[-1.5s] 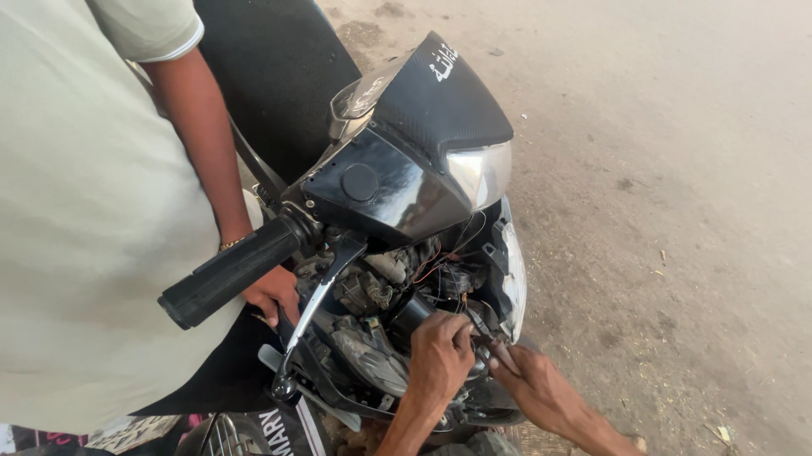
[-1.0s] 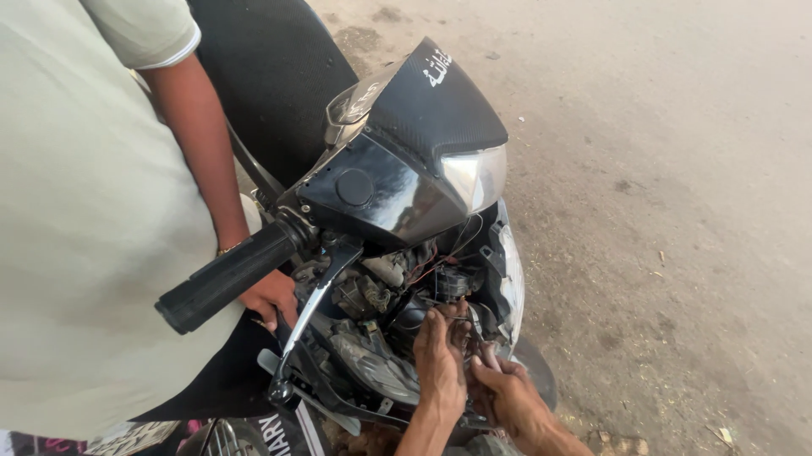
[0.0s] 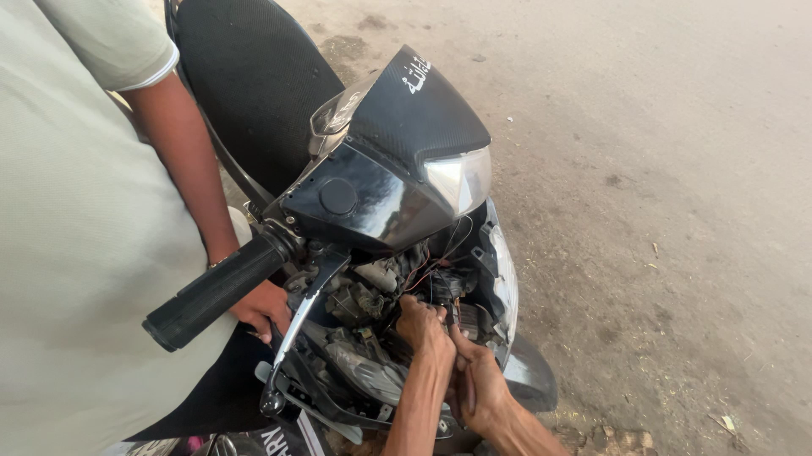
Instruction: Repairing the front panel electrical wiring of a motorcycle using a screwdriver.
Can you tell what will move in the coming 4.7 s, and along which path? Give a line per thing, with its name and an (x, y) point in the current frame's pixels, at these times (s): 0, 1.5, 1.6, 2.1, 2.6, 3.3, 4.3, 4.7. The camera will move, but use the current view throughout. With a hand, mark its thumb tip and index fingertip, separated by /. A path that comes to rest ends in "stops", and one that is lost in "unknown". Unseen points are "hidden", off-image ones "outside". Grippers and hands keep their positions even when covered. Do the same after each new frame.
metal pliers with brownish handles: (458, 339) (457, 337) (458, 332) (477, 329) (479, 338) (495, 329) (475, 337) (480, 340)
bundle of thin red and black wires: (447, 317) (443, 316) (446, 329) (448, 359) (452, 356) (471, 354) (460, 314) (453, 317)
left hand: (411, 298)/(423, 310) (424, 295)/(433, 295) (443, 307)/(446, 305) (434, 324)/(442, 334) (450, 324)/(454, 329) (461, 324)/(467, 330) (427, 290)/(437, 299) (418, 282)/(424, 298)
right hand: (457, 325)/(444, 356) (445, 336)/(450, 364) (445, 337)/(454, 366) (473, 347)/(477, 321) (475, 354)/(482, 353) (489, 345)/(501, 328) (466, 317)/(466, 342) (483, 296)/(479, 317)

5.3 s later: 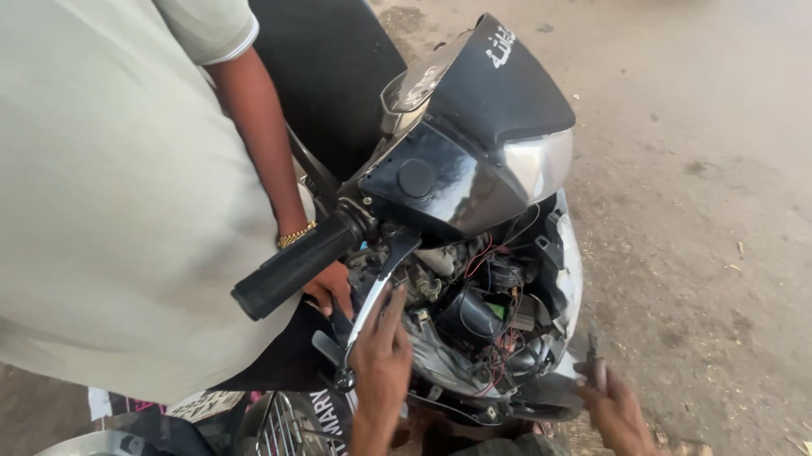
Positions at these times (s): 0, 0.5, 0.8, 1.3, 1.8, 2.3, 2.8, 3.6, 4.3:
metal pliers with brownish handles: (596, 370) (507, 339) (456, 324) (436, 322) (432, 332) (440, 320) (440, 319) (434, 329) (411, 321)
left hand: (400, 320)/(397, 297) (406, 299)/(405, 290) (407, 298)/(409, 292) (406, 308)/(410, 301) (401, 311)/(405, 292) (407, 301)/(411, 297) (405, 295)/(411, 290) (390, 298)/(398, 309) (374, 279)/(401, 283)
right hand: (576, 384)/(574, 371) (503, 368)/(510, 353) (446, 346)/(453, 321) (431, 345)/(439, 335) (423, 344)/(434, 353) (434, 336)/(441, 333) (434, 332)/(445, 337) (426, 337)/(428, 360) (403, 319)/(415, 348)

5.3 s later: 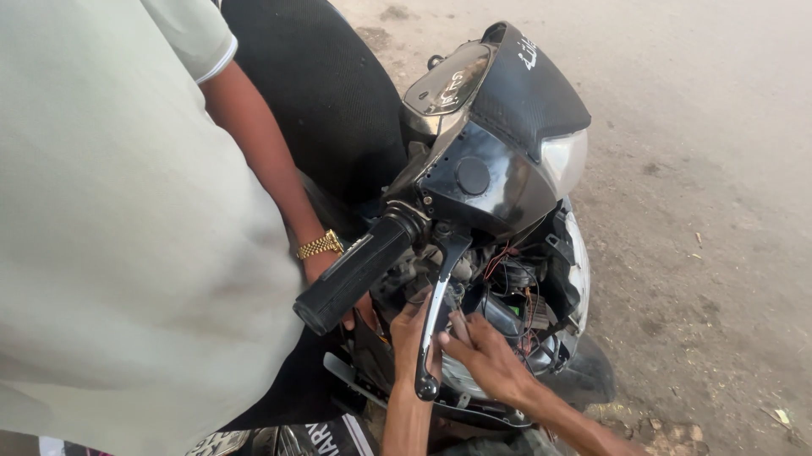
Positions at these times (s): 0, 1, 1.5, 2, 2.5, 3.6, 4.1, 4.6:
metal pliers with brownish handles: (458, 328) (475, 304) (474, 328) (470, 327) (461, 315) (464, 408) hidden hidden
left hand: (429, 293)/(438, 290) (439, 306)/(449, 309) (450, 303)/(458, 309) (414, 297)/(437, 295) (407, 278)/(427, 291) (454, 380)/(477, 391) (374, 434)/(368, 429) unknown
right hand: (445, 335)/(458, 354) (479, 321)/(470, 291) (467, 343)/(484, 354) (460, 332)/(472, 362) (449, 316)/(468, 340) (485, 430)/(488, 402) unknown

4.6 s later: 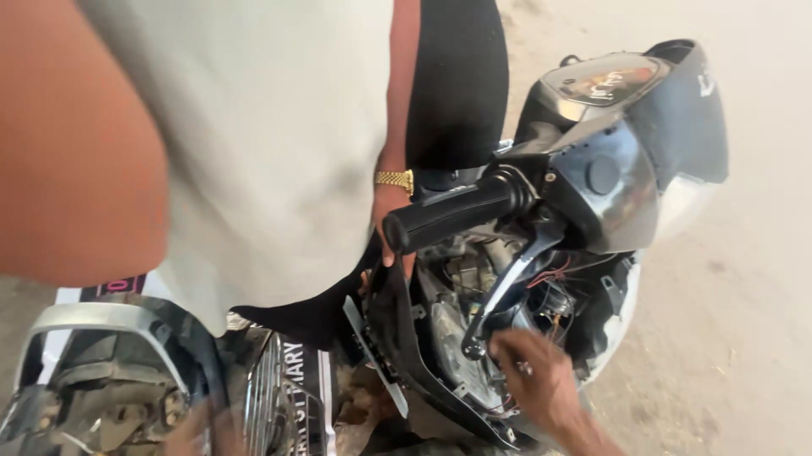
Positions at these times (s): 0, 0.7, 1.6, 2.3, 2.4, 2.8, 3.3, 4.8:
right hand: (492, 358)/(491, 347) (525, 317)/(512, 317) (545, 318)/(559, 311) (549, 319)/(552, 311) (547, 317)/(552, 309) (556, 308)/(544, 300) (543, 300)/(529, 299) (569, 362)/(577, 355)

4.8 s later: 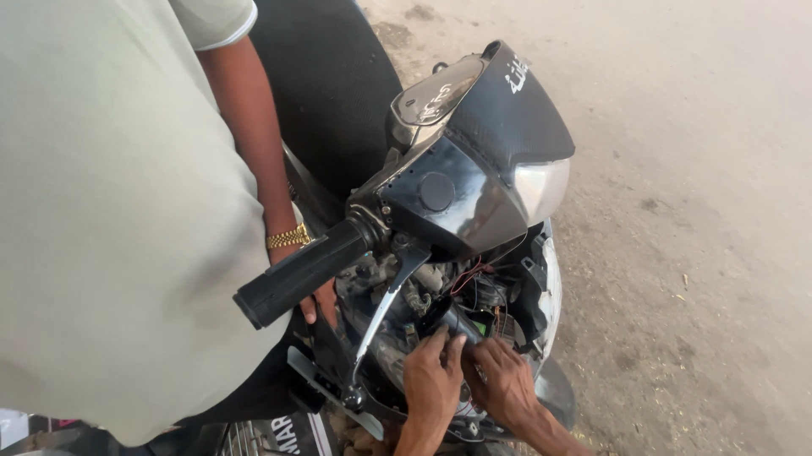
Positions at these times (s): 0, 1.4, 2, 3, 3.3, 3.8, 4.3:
bundle of thin red and black wires: (466, 360) (493, 370) (494, 373) (489, 373) stops
left hand: (463, 338)/(449, 328) (477, 353)/(485, 350) (480, 353)/(485, 352) (480, 359)/(484, 353) (480, 357)/(481, 353) (483, 366)/(484, 364) (484, 369)/(485, 365)
right hand: (468, 364)/(471, 354) (506, 391)/(507, 386) (525, 369)/(526, 380) (524, 343)/(498, 341) (515, 342)/(493, 345) (506, 344)/(490, 350) (502, 349)/(490, 354)

